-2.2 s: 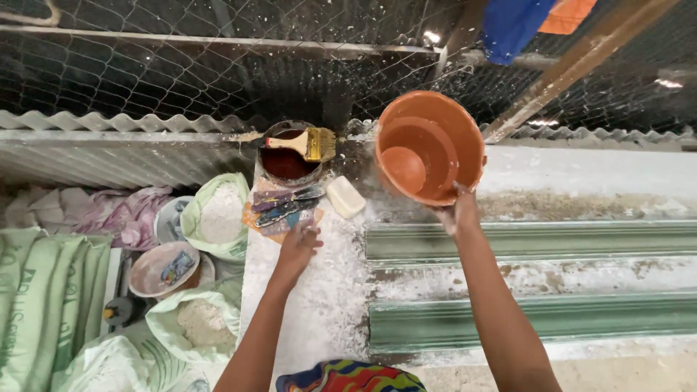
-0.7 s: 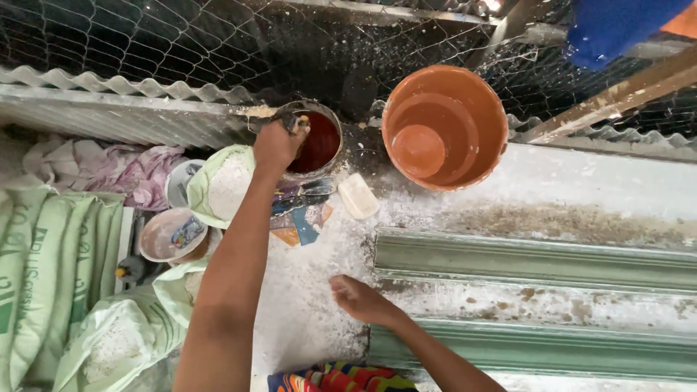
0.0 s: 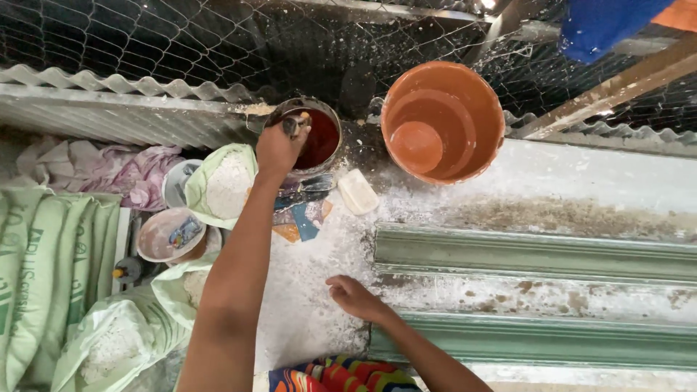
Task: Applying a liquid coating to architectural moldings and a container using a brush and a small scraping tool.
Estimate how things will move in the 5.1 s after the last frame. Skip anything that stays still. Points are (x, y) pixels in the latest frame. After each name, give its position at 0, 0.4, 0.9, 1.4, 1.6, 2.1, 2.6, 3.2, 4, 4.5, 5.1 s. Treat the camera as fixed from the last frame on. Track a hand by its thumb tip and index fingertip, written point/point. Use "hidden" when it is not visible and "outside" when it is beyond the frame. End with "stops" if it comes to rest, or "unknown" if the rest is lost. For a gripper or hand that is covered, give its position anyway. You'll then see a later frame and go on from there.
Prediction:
wide wooden-handled paintbrush: (296, 123) (295, 128) (288, 124) (290, 200) (325, 243) (501, 326) (615, 387) outside outside outside outside
left hand: (309, 129)/(295, 123) (304, 135)/(301, 123) (298, 126)/(292, 111) (273, 197)/(266, 180) (306, 239)/(314, 219) (477, 314)/(477, 291) (571, 375)/(606, 386) outside outside outside outside
right hand: (332, 291)/(329, 284) (331, 292)/(327, 285) (333, 285)/(329, 279) (367, 291)/(359, 278) (439, 300)/(432, 285) (484, 382)/(480, 368) outside/(500, 388) outside outside outside outside

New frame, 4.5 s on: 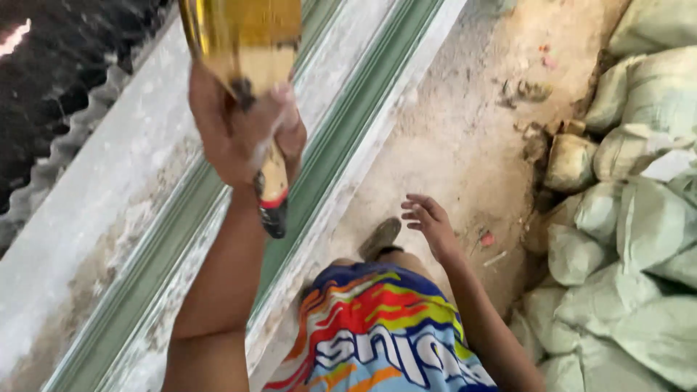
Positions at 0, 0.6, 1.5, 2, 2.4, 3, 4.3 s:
wide wooden-handled paintbrush: (259, 93) outside outside outside outside outside outside
left hand: (322, 93)/(322, 75) outside outside outside outside outside outside
right hand: (415, 201)/(408, 192) (463, 129)/(453, 124) (514, 67)/(501, 66) (500, 59)/(489, 58) (506, 47)/(493, 48) (472, 85)/(457, 82) (257, 374)/(253, 356)

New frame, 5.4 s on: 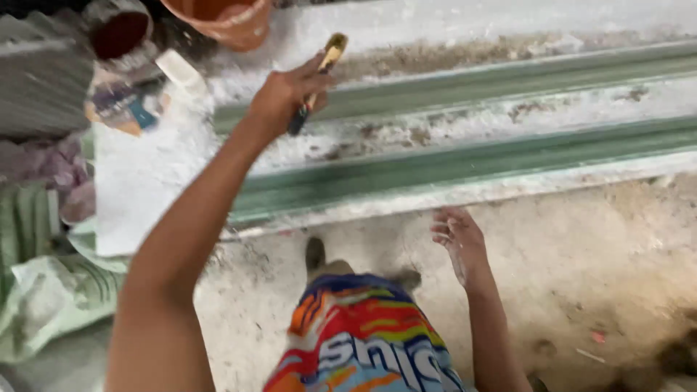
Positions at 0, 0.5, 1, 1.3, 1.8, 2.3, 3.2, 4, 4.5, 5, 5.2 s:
wide wooden-handled paintbrush: (318, 81) (250, 60) (209, 89) (227, 123) (323, 185) (251, 214) (314, 203) (465, 182) (564, 171) (647, 156) (691, 142)
left hand: (325, 103)/(337, 89) (266, 73)/(272, 50) (226, 99)/(215, 61) (215, 119)/(224, 104) (326, 194)/(332, 183) (246, 216)/(262, 207) (305, 214)/(302, 202) (458, 194)/(453, 182) (558, 182)/(559, 170) (642, 166)/(643, 153) (689, 151)/(696, 140)
right hand: (455, 222)/(446, 211) (393, 218)/(388, 208) (387, 231)/(383, 223) (392, 226)/(391, 217) (388, 214)/(417, 204) (384, 209)/(420, 201) (383, 216)/(421, 208) (445, 238)/(470, 230) (537, 248)/(540, 240) (605, 238)/(599, 233) (646, 220)/(639, 214)

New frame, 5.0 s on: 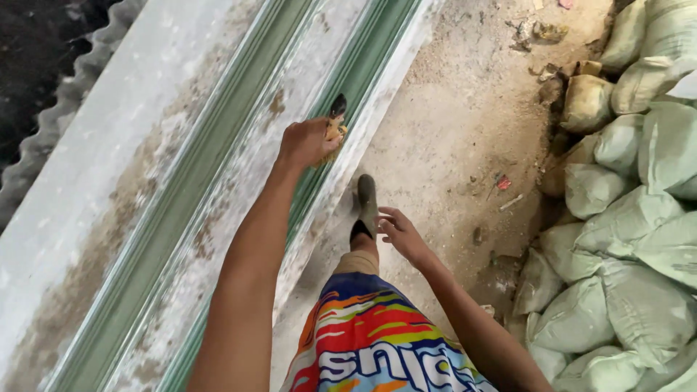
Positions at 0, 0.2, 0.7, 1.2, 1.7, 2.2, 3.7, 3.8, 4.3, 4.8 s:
wide wooden-handled paintbrush: (334, 127) (354, 78) outside outside outside outside outside outside (331, 30) (251, 181)
left hand: (339, 141)/(331, 125) (359, 89)/(356, 70) (396, 5)/(380, 4) outside outside outside outside outside (338, 36)/(326, 21) (254, 181)/(241, 180)
right hand: (382, 220)/(379, 210) (397, 166)/(393, 158) (419, 62)/(412, 58) outside outside outside outside outside outside (303, 110)/(288, 104)

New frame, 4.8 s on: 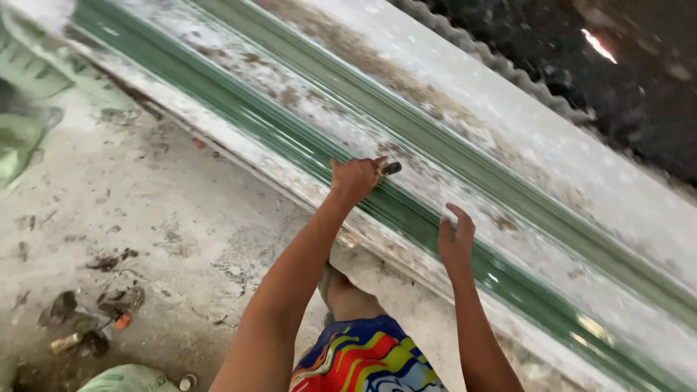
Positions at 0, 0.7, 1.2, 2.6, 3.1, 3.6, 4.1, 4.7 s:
wide wooden-handled paintbrush: (381, 169) (244, 95) (207, 68) (156, 23) (130, 23) (63, 4) (141, 76) (242, 136)
left hand: (381, 171)/(382, 160) (241, 108)/(240, 84) (201, 74)/(202, 53) (146, 30)/(155, 19) (123, 33)/(125, 15) (72, 7)/outside (149, 74)/(149, 65) (252, 135)/(251, 126)
right hand: (445, 219)/(450, 206) (269, 118)/(263, 108) (262, 115)/(264, 106) (280, 104)/(281, 104) (274, 114)/(278, 114) (263, 123)/(264, 122) (250, 125)/(250, 122) (317, 194)/(320, 184)

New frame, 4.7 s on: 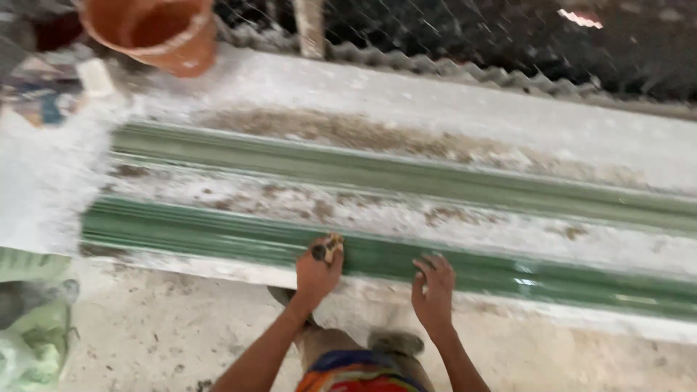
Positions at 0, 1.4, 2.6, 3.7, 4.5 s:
wide wooden-handled paintbrush: (328, 248) outside outside outside outside
left hand: (337, 244)/(331, 235) outside outside outside outside
right hand: (419, 274)/(417, 263) outside outside (664, 345)/(659, 323) outside

